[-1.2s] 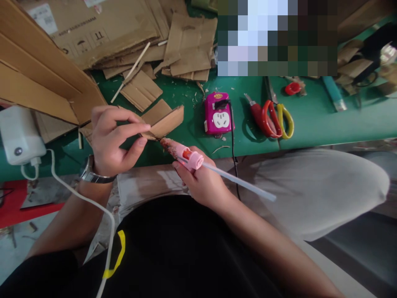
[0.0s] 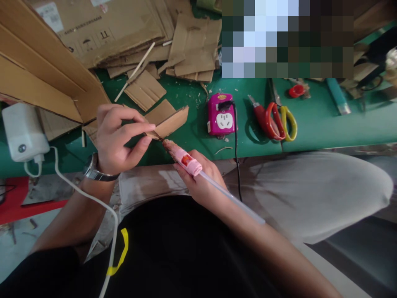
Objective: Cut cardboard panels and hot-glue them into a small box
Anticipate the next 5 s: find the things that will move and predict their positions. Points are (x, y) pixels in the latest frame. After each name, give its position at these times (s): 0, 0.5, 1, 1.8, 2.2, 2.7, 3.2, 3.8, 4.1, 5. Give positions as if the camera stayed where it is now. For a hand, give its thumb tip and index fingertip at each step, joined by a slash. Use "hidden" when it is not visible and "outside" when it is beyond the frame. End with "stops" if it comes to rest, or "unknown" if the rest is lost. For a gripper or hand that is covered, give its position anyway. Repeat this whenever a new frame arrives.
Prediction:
right hand: (177, 164)/(169, 145) (177, 164)/(172, 155) (177, 164)/(173, 157) (178, 166)/(179, 164) (178, 166)/(179, 164) (178, 165)/(180, 166) (179, 166)/(181, 167) (178, 166)/(182, 169) (178, 166)/(182, 168) (178, 166)/(178, 166)

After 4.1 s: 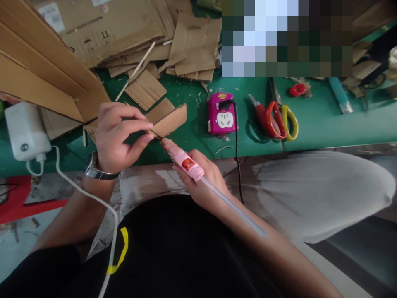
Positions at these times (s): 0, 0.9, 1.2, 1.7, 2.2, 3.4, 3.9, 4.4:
pink hot glue gun: (185, 161) (184, 162) (184, 162) (185, 163) (184, 163) (195, 161) (209, 158) (189, 165)
right hand: (178, 165)/(182, 167) (178, 165)/(178, 165) (178, 165)/(179, 165) (178, 166)/(183, 169) (177, 167)/(181, 168) (182, 165)/(185, 166) (187, 162)/(180, 149) (177, 167)/(179, 168)

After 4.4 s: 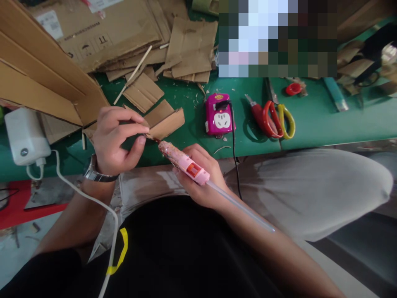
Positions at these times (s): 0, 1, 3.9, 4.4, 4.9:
pink hot glue gun: (188, 166) (183, 166) (202, 110) stops
left hand: (144, 136)/(148, 130) (149, 137)/(149, 131) (149, 132)/(146, 128) (155, 134)/(147, 125) (159, 142)/(147, 119)
right hand: (176, 168)/(178, 169) (175, 167)/(182, 171) (173, 114)/(187, 121) (173, 113)/(185, 121) unknown

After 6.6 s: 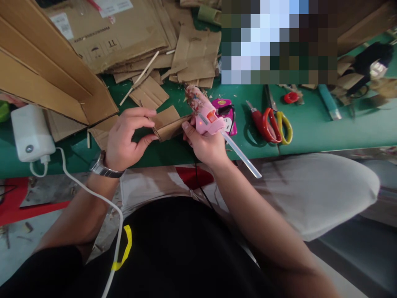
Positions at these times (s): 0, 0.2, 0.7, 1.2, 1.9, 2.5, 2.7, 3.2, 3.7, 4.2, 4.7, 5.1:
pink hot glue gun: (206, 114) (205, 115) (202, 113) (201, 114) (201, 114) (197, 127) (200, 132) (212, 134) (206, 140) (206, 142) (206, 141) (209, 142)
small partly built cardboard box: (169, 123) (167, 123) (167, 122) (167, 122) (165, 120) (159, 125) (162, 126) (166, 131) (165, 137) stops
left hand: (159, 138)/(152, 124) (158, 140)/(152, 117) (160, 140)/(151, 108) (157, 136)/(155, 114) (152, 128)/(153, 116) (161, 145)/(149, 111) (162, 139)/(152, 122) (155, 130)/(158, 118) (157, 131)/(172, 118) (164, 187)/(146, 107) (175, 171)/(166, 119) (169, 159)/(159, 115)
right hand: (178, 120)/(190, 127) (177, 120)/(190, 128) (177, 122)/(188, 127) (177, 123)/(187, 127) (174, 120)/(180, 112) (171, 140)/(185, 141) (175, 145)/(186, 146) (189, 143)/(186, 147) (193, 148)/(185, 129) (196, 148)/(187, 132) (195, 147)/(189, 136) (196, 145)/(190, 132)

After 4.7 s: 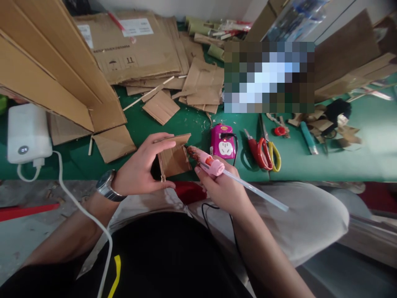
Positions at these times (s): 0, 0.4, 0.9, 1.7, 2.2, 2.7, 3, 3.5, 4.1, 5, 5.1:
left hand: (177, 189)/(178, 141) (172, 175)/(172, 136) (169, 176)/(168, 134) (168, 173)/(174, 138) stops
right hand: (198, 166)/(191, 154) (199, 165)/(194, 151) (200, 166)/(194, 162) (196, 162)/(191, 163) (196, 160)/(192, 161) (196, 161)/(195, 169) (197, 164)/(193, 163) (196, 160)/(195, 168) (196, 161)/(193, 166) (196, 164)/(191, 162) (196, 165)/(192, 157)

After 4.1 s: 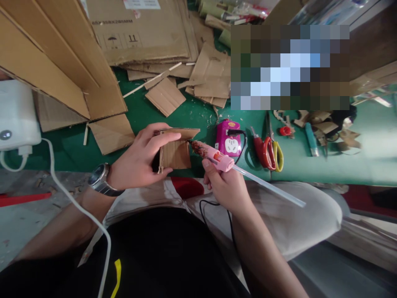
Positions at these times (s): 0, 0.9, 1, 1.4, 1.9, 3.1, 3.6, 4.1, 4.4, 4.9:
pink hot glue gun: (216, 157) (216, 161) (216, 161) (216, 163) (215, 166) (214, 169) (215, 172) (215, 175) (215, 177) (214, 181)
right hand: (202, 157)/(197, 163) (202, 161)/(195, 158) (202, 162)/(197, 153) (203, 165)/(198, 152) (203, 167)/(198, 155) (201, 170)/(196, 155) unknown

